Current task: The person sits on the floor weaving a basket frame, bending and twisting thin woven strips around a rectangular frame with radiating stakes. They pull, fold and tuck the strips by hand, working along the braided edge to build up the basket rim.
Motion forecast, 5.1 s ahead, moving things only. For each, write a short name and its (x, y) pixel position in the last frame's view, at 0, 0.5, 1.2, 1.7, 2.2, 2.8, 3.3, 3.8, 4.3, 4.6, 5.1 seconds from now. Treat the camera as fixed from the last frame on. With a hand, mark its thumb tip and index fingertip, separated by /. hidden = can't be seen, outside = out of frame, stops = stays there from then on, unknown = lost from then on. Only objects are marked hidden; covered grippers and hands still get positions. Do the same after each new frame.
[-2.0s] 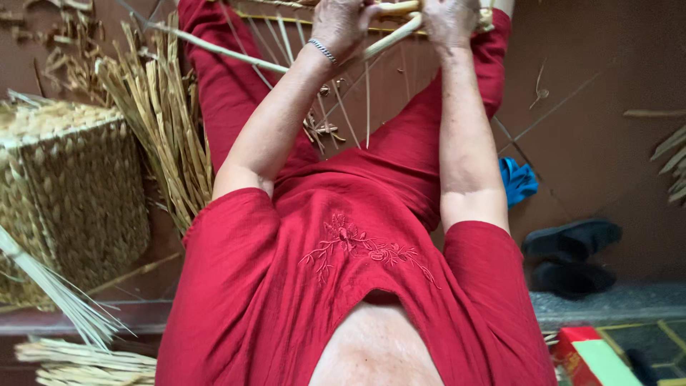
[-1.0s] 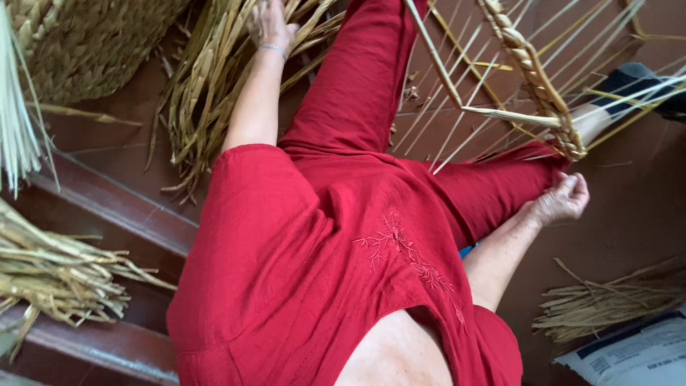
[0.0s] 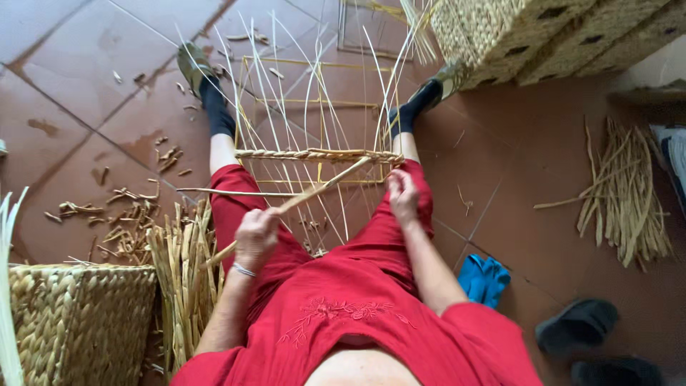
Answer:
long dried water hyacinth strip: (260, 223) (259, 233) (264, 273) (259, 261) (242, 252) (289, 225) (296, 218) (279, 207) (269, 193) (277, 195) (276, 195)
left hand: (275, 216)/(275, 214) (286, 237)/(284, 225) (298, 257)/(295, 255) (282, 247)/(282, 246) (262, 235)/(259, 230) (292, 224)/(294, 212) (300, 216)/(300, 209) (273, 214)/(272, 207) (253, 189)/(255, 183) (260, 201)/(263, 194) (268, 200)/(262, 190)
right hand: (391, 176)/(391, 168) (326, 247)/(317, 239) (304, 227)/(301, 225) (297, 237)/(294, 237) (287, 232)/(282, 226) (304, 218)/(303, 218) (306, 222)/(309, 218) (338, 175)/(330, 162) (309, 204)/(303, 198) (317, 193)/(314, 191) (308, 204)/(303, 198)

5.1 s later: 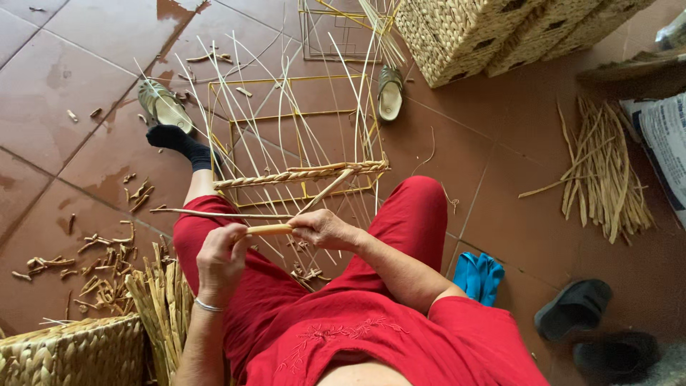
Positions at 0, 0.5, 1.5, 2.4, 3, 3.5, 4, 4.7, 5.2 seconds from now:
long dried water hyacinth strip: (257, 229) (270, 236) (278, 250) (284, 255) (284, 238) (255, 239) (247, 244) (245, 245) (262, 259)
left hand: (249, 237)/(241, 227) (264, 241)/(266, 238) (285, 240)/(288, 223) (297, 237)/(297, 226) (287, 243)/(283, 237) (260, 239)/(258, 233) (250, 247)/(247, 230) (254, 247)/(250, 236) (268, 253)/(267, 255)
right hand: (291, 233)/(286, 227) (299, 220)/(295, 216) (299, 229)/(297, 227) (300, 231)/(301, 228) (310, 213)/(309, 214) (288, 238)/(281, 232) (292, 234)/(287, 230) (292, 238)/(286, 235) (292, 228)/(290, 226)

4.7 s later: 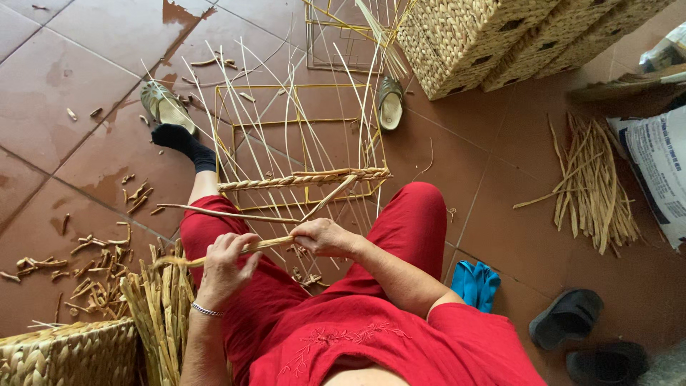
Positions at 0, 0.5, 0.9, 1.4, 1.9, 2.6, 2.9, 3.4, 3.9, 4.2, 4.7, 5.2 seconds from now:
long dried water hyacinth strip: (249, 248) (264, 263) (244, 242) (261, 268) (267, 273) (259, 272) (252, 268) (219, 233) (248, 252) (248, 239) (265, 242) (280, 244)
left hand: (258, 250)/(254, 238) (270, 257)/(269, 258) (259, 238)/(257, 232) (283, 248)/(282, 241) (294, 247)/(292, 232) (282, 241)/(285, 234) (274, 241)/(272, 226) (188, 240)/(185, 240) (283, 245)/(277, 232) (246, 241)/(242, 242) (288, 230)/(285, 223) (289, 244)/(282, 246)
right hand: (295, 242)/(289, 239) (296, 231)/(294, 230) (291, 239)/(285, 234) (293, 236)/(291, 234) (295, 235)/(295, 233) (288, 239)/(293, 240) (288, 239)/(287, 231) (300, 235)/(298, 223) (295, 237)/(294, 238) (306, 229)/(303, 219) (317, 211)/(313, 208) (347, 176)/(346, 188)

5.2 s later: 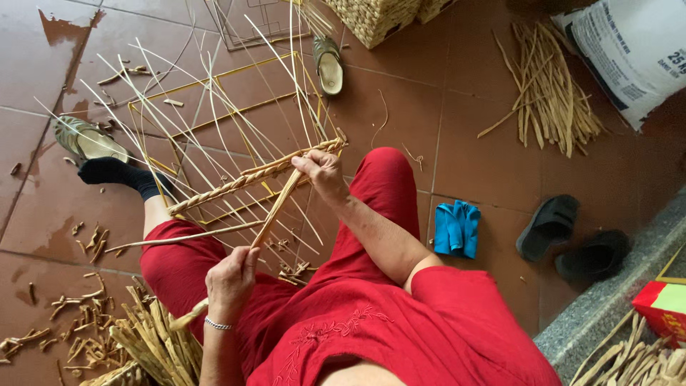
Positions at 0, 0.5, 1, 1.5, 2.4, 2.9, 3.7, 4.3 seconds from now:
long dried water hyacinth strip: (249, 252) (241, 264) (253, 256) (252, 260) (244, 282) (271, 254) (325, 230) (322, 251)
left hand: (258, 248)/(252, 252) (277, 215)/(269, 206) (288, 201)/(288, 198) (280, 187)/(286, 186) (301, 166)/(308, 184) (316, 182)/(315, 192) (315, 253)/(310, 257) (289, 315)/(278, 328)
right hand: (295, 162)/(299, 174) (278, 185)/(272, 187) (285, 175)/(284, 183) (284, 173)/(272, 181) (299, 130)/(295, 143) (328, 71)/(326, 81) (393, 49)/(384, 57) (431, 69)/(427, 69)

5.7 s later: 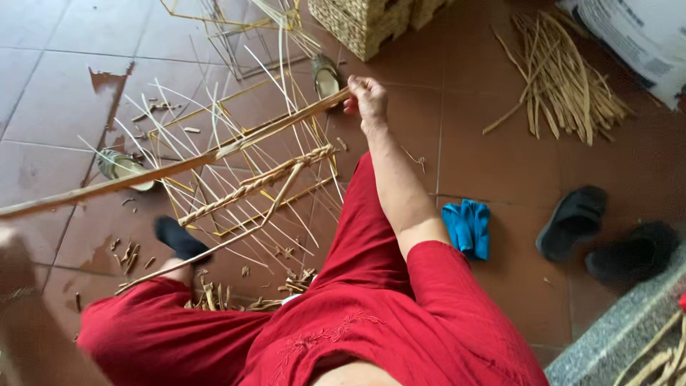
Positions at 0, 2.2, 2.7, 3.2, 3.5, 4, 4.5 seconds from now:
yellow wire basket frame with white stakes and braided edge: (241, 153) hidden (276, 194) (263, 183) (246, 161) stops
long dried water hyacinth strip: (182, 166) hidden (293, 192) (288, 168) (253, 143) (237, 144) (241, 152)

